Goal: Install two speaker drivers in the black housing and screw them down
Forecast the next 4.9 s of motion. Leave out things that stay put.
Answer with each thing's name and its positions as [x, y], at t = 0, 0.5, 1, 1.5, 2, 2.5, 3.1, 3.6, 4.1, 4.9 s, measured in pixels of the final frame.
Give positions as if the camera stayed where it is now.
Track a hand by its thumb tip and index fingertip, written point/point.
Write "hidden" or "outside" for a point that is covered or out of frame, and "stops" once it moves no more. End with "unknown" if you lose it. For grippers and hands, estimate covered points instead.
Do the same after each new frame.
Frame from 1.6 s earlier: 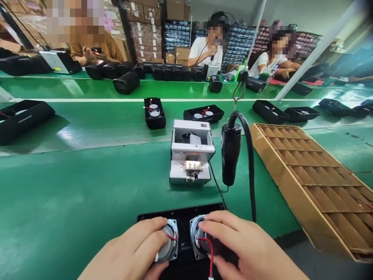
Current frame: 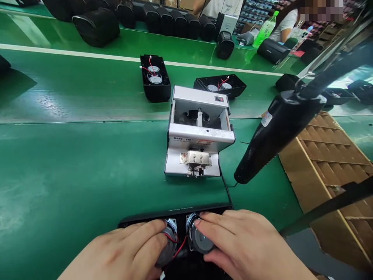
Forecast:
round metal speaker driver: hidden hidden hidden [165, 239] [164, 239] [164, 239] [159, 250] [153, 268] hidden hidden
round metal speaker driver: [199, 235] [199, 235] [199, 235] [200, 234] [199, 237] [197, 235] [197, 233] [182, 237] stops
black electric screwdriver: [274, 134] [274, 134] [274, 134] [274, 134] [274, 134] [274, 134] [274, 134] [274, 134] [261, 148] hidden
right hand: [200, 252]/[198, 227] [200, 250]/[193, 228] [201, 251]/[194, 228] [206, 255]/[195, 235] [202, 257]/[196, 235] [203, 259]/[197, 239] [202, 259]/[191, 225] [254, 234]/[253, 176] [255, 157]/[239, 141] unknown

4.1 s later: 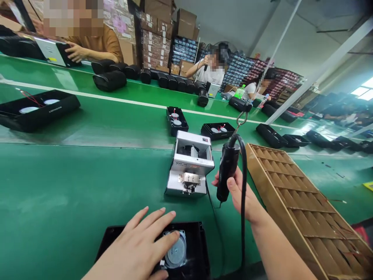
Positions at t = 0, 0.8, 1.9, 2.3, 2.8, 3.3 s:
black electric screwdriver: [227, 171] [216, 143] [229, 192] [225, 198] [225, 211] hidden
left hand: [152, 263]/[180, 236] [167, 237]/[175, 232] [158, 260]/[178, 235] [163, 260]/[178, 239] [170, 266]/[179, 243] [175, 268]/[179, 246]
right hand: [227, 178]/[219, 168] [244, 172]/[199, 153] [213, 204]/[214, 169] [225, 204]/[219, 189] [220, 206]/[203, 236] unknown

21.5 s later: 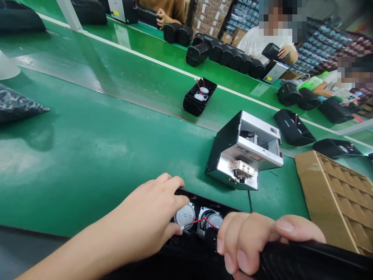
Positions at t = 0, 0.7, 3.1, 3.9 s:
black speaker housing: [195, 231] [195, 233] [211, 220] [211, 222]
black electric screwdriver: [297, 261] [288, 262] [328, 169] [279, 171]
left hand: [174, 226]/[183, 212] [177, 227]/[183, 213] [188, 246]/[192, 176] [194, 251]/[195, 176]
right hand: [287, 236]/[289, 265] [283, 229]/[271, 257] unknown

